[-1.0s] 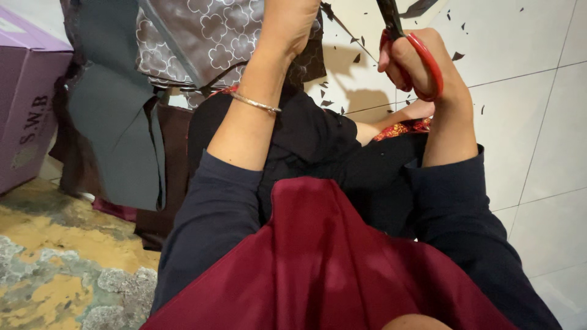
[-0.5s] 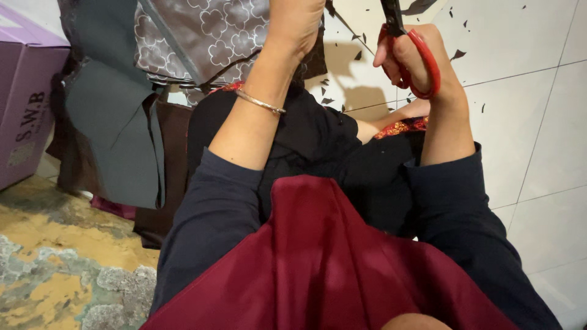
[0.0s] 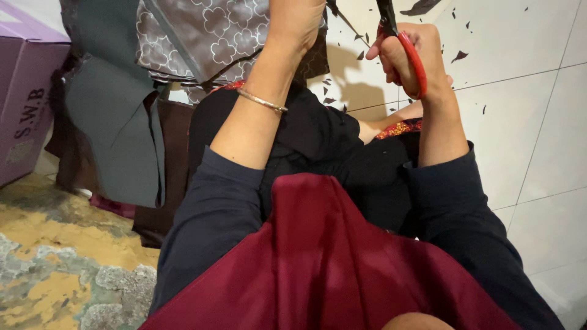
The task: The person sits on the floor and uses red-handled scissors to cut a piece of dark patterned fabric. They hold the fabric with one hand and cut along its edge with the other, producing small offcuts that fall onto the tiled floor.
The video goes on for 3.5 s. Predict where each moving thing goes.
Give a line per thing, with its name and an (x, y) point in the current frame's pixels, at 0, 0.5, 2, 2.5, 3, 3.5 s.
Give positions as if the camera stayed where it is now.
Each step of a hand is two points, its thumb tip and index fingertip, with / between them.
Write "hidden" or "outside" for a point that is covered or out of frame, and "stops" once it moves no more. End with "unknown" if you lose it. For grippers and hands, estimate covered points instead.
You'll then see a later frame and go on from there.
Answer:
red-handled scissors: (394, 35) (402, 37) (406, 39) (415, 41) (418, 47) (421, 57)
dark patterned fabric piece: (332, 6) (333, 6) hidden hidden hidden (388, 20)
right hand: (384, 38)/(377, 56) (391, 43)/(394, 60) (405, 45)/(410, 71) (410, 61)/(414, 70) (414, 65)/(415, 72) (410, 69)/(420, 78)

